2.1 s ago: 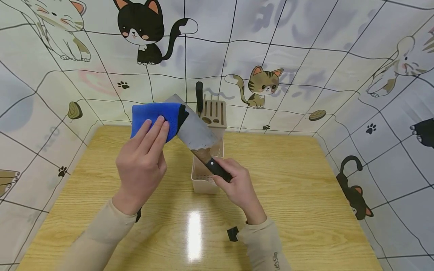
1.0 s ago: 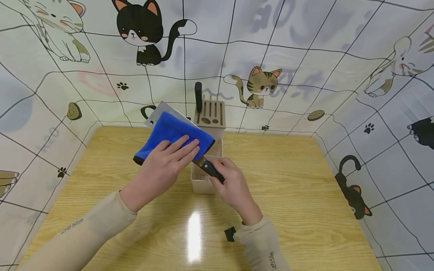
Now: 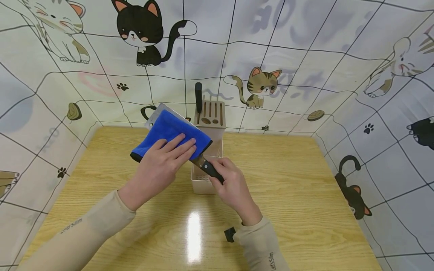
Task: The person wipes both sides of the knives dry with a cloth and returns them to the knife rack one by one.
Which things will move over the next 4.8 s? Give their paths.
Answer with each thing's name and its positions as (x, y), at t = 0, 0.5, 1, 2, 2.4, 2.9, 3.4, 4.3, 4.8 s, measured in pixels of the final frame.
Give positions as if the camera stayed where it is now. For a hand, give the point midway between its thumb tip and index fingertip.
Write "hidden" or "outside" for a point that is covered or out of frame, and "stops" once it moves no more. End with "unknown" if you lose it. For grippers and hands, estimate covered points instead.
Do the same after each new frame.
cleaver with black handle: (191, 146) (193, 147) (194, 146) (195, 143) (197, 142) (199, 141) (198, 139) (200, 134) (202, 131)
blue cloth with black trim: (170, 132) (158, 126) (147, 118) (155, 126) (162, 130) (163, 128) (151, 111) (164, 121) (177, 130)
left hand: (190, 153) (180, 142) (165, 130) (174, 139) (183, 147) (182, 143) (168, 120) (182, 132) (193, 142)

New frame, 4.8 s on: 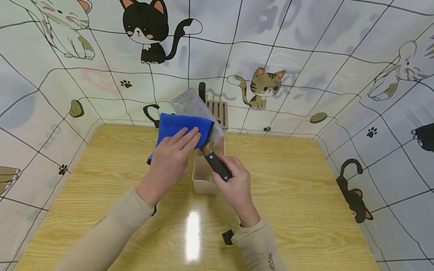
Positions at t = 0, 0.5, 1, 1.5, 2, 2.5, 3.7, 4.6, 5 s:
cleaver with black handle: (205, 130) (206, 124) (206, 125) (207, 123) (207, 125) (207, 131) (205, 141) (205, 145) (206, 144)
blue cloth with black trim: (180, 128) (185, 135) (191, 144) (184, 136) (190, 142) (174, 129) (162, 105) (171, 104) (177, 109)
left hand: (196, 141) (203, 150) (209, 161) (203, 152) (206, 159) (190, 143) (170, 117) (179, 116) (188, 122)
right hand: (217, 164) (218, 163) (219, 163) (220, 162) (221, 162) (220, 166) (227, 175) stops

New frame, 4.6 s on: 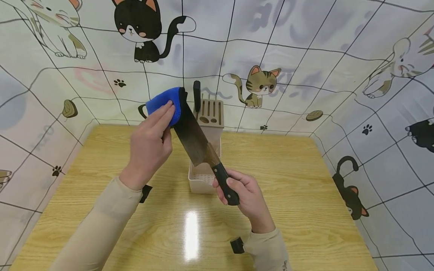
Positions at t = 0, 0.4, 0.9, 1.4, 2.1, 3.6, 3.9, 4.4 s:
cleaver with black handle: (199, 145) (201, 144) (206, 142) (209, 139) (208, 141) (205, 139) (208, 137) (210, 132)
blue cloth with black trim: (165, 103) (171, 108) (184, 120) (191, 128) (187, 123) (173, 121) (179, 129) (184, 135)
left hand: (173, 115) (182, 121) (196, 134) (204, 143) (199, 137) (185, 132) (190, 142) (196, 150)

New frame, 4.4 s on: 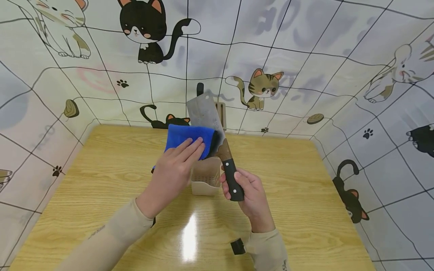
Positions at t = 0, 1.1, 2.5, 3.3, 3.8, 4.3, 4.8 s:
cleaver with black handle: (214, 134) (205, 143) (208, 132) (208, 131) (205, 130) (204, 143) (201, 148)
blue cloth with black trim: (188, 136) (168, 112) (184, 140) (191, 152) (183, 138) (177, 130) (172, 124)
left hand: (200, 152) (180, 125) (203, 156) (212, 170) (201, 153) (196, 145) (187, 138)
right hand: (230, 172) (226, 179) (225, 171) (226, 165) (222, 170) (221, 174) (220, 179)

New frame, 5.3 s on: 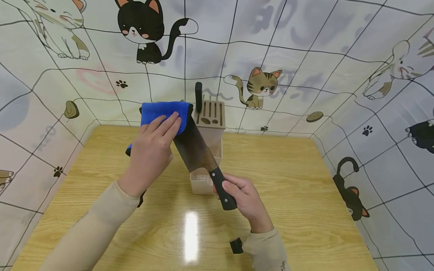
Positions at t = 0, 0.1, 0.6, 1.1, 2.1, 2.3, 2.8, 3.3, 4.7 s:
cleaver with black handle: (196, 149) (195, 149) (201, 145) (210, 135) (218, 128) (220, 126) (225, 125) (228, 127) (232, 124)
blue cloth with black trim: (161, 113) (160, 111) (169, 124) (178, 136) (154, 135) (150, 135) (143, 138) (136, 146) (136, 157)
left hand: (175, 126) (172, 124) (183, 136) (195, 149) (163, 145) (160, 145) (154, 147) (151, 151) (155, 159)
right hand: (220, 182) (221, 182) (222, 177) (226, 171) (236, 164) (237, 161) (240, 159) (242, 158) (247, 150)

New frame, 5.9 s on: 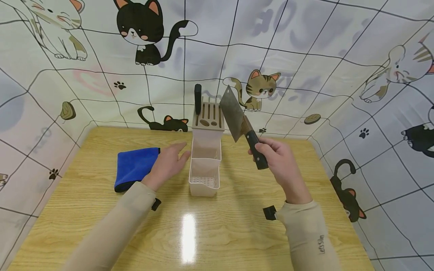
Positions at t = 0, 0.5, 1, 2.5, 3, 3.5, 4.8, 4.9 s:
cleaver with black handle: (238, 124) (239, 125) (238, 126) (228, 117) (227, 114) (226, 110) (225, 104) (225, 104)
right hand: (257, 142) (259, 139) (258, 139) (245, 115) (244, 105) (244, 93) (237, 79) (236, 79)

